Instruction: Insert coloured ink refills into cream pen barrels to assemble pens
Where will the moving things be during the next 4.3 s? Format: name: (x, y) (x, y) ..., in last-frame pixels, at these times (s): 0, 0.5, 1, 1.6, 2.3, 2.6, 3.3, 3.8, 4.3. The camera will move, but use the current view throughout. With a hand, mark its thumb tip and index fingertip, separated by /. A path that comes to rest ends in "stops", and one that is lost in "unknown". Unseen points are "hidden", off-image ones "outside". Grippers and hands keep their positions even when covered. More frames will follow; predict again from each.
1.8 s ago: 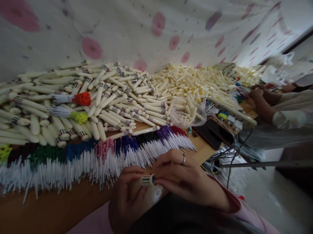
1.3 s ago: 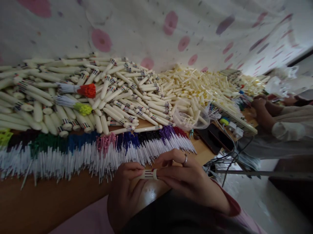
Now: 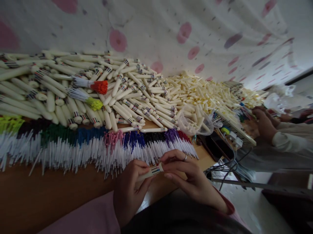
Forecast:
cream pen barrel: (151, 172) (150, 170) (151, 175) (162, 179) (178, 171) (174, 170) (175, 170) (167, 178) (172, 173)
green ink refill: hidden hidden hidden hidden hidden hidden hidden (148, 176) (162, 167)
left hand: (150, 172)/(149, 175) (150, 172)/(149, 174) (148, 174)/(149, 176) (163, 181)/(171, 173) unknown
right hand: (166, 175)/(159, 172) (165, 174)/(161, 168) (165, 176)/(162, 179) (159, 188)/(156, 175) (164, 181)/(168, 179) (160, 180)/(165, 179) (161, 180)/(164, 180) (153, 188)/(145, 180) (155, 177)/(156, 187)

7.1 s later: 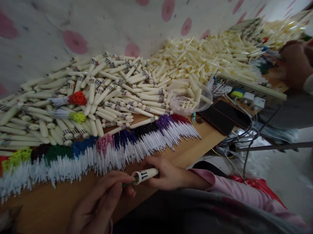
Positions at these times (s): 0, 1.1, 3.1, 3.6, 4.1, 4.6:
cream pen barrel: (146, 175) (140, 176) (142, 170) (145, 169) (143, 168) (143, 167)
left hand: (120, 180)/(125, 182) (125, 174)/(116, 162) unknown
right hand: (143, 182)/(141, 177) (142, 186)/(136, 181) (138, 179)/(138, 175) (141, 176)/(141, 174) (141, 174)/(141, 175) (141, 174)/(143, 176)

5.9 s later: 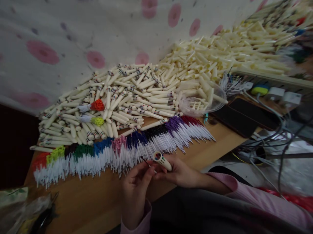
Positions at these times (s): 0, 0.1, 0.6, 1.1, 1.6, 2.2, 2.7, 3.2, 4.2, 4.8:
cream pen barrel: (163, 161) (163, 160) (164, 161) (164, 162) (164, 161) (164, 159) (163, 160) (162, 161) (156, 169) (156, 171)
dark brown ink refill: (151, 167) (151, 168) (146, 166) (144, 165) (145, 165) (144, 166) (144, 170) (143, 171) (131, 173) (120, 175)
left hand: (155, 166)/(150, 162) (154, 165)/(147, 161) (143, 162)/(133, 153) (140, 157)/(130, 152) (141, 159)/(131, 153) (131, 160)/(134, 157) (131, 169)/(132, 166) (128, 175)/(129, 166) unknown
right hand: (152, 181)/(159, 173) (153, 182)/(158, 173) (154, 179)/(167, 172) (154, 175)/(166, 175) (154, 174)/(167, 172) (154, 170)/(164, 174) (156, 169)/(160, 175) (157, 169)/(159, 175) (155, 180)/(158, 175) (154, 185)/(153, 180)

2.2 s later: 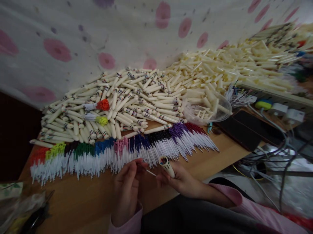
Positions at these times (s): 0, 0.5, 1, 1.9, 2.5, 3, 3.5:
cream pen barrel: (167, 166) (166, 166) (165, 168) (159, 176) (158, 178) stops
dark brown ink refill: (147, 171) (147, 176) (145, 176) (134, 178) (124, 179) (133, 179) (141, 179)
left hand: (135, 164)/(137, 161) (135, 174)/(134, 171) (129, 179)/(132, 171) unknown
right hand: (158, 177)/(166, 181) (159, 176)/(162, 182) (161, 176)/(161, 183) (157, 187)/(160, 182) (157, 193)/(155, 187) (156, 195)/(152, 186) (156, 196)/(151, 186)

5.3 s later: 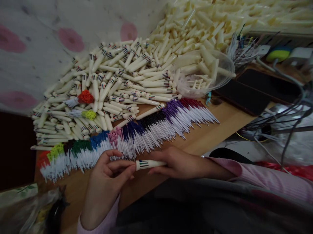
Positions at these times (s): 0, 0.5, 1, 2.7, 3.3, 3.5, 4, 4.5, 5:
right hand: (150, 176)/(146, 170) (149, 176)/(148, 171) (150, 178)/(146, 170) (152, 182)/(149, 176) (152, 182)/(151, 176) (153, 182)/(150, 176) (152, 180)/(151, 176) (152, 180)/(151, 176) (149, 175)/(147, 172)

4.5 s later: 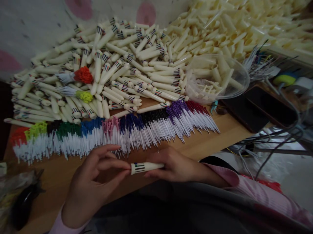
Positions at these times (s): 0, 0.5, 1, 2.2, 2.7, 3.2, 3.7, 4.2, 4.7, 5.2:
cream pen barrel: (147, 167) (145, 163) (146, 160) (146, 166) (145, 168) (146, 169) (146, 170) stops
left hand: (126, 165)/(117, 147) (125, 165)/(124, 165) (122, 163)/(121, 161) (130, 168)/(134, 170) (132, 171)/(134, 174) (132, 172)/(135, 175) (131, 174)/(136, 176) (133, 172)/(136, 176) (132, 174)/(133, 177) (129, 170)/(134, 175)
right hand: (145, 179)/(144, 175) (144, 174)/(141, 169) (142, 171)/(145, 169) (145, 177)/(145, 175) (146, 178)/(147, 177) (146, 181)/(147, 177) (147, 182)/(148, 178) (148, 180)/(149, 178) (148, 181)/(150, 179) (149, 180)/(152, 179)

